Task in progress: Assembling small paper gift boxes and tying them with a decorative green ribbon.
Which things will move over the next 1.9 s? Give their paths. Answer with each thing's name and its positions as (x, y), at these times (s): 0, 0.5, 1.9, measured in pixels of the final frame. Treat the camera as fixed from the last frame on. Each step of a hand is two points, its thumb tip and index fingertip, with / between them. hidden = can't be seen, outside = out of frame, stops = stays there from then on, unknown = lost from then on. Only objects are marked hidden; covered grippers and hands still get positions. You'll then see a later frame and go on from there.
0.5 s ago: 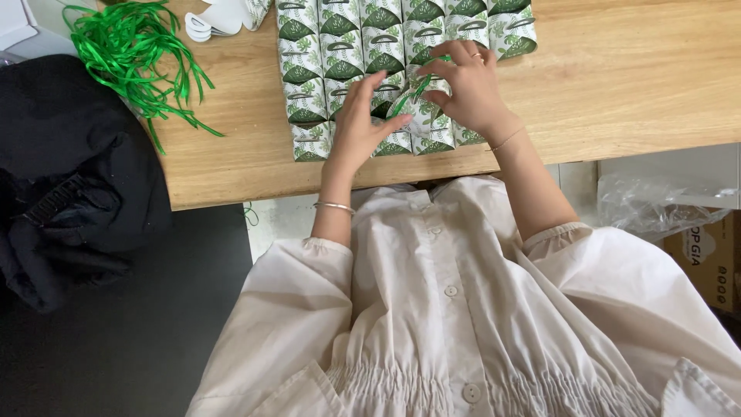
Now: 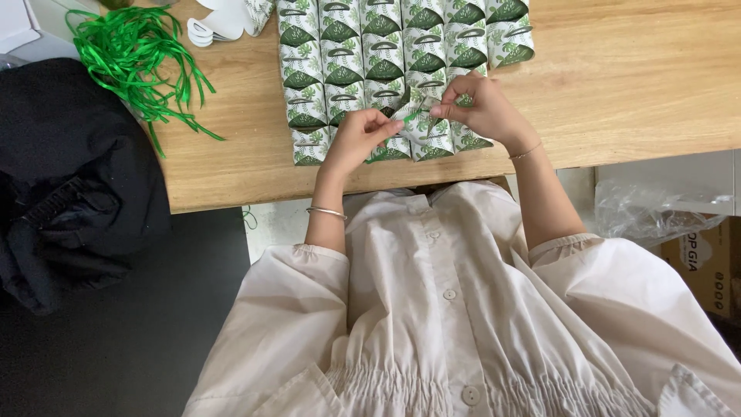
left hand: (400, 125)/(393, 130) (401, 102)/(407, 108) (412, 108)/(406, 85)
right hand: (431, 114)/(446, 109) (436, 99)/(437, 106) (422, 101)/(425, 93)

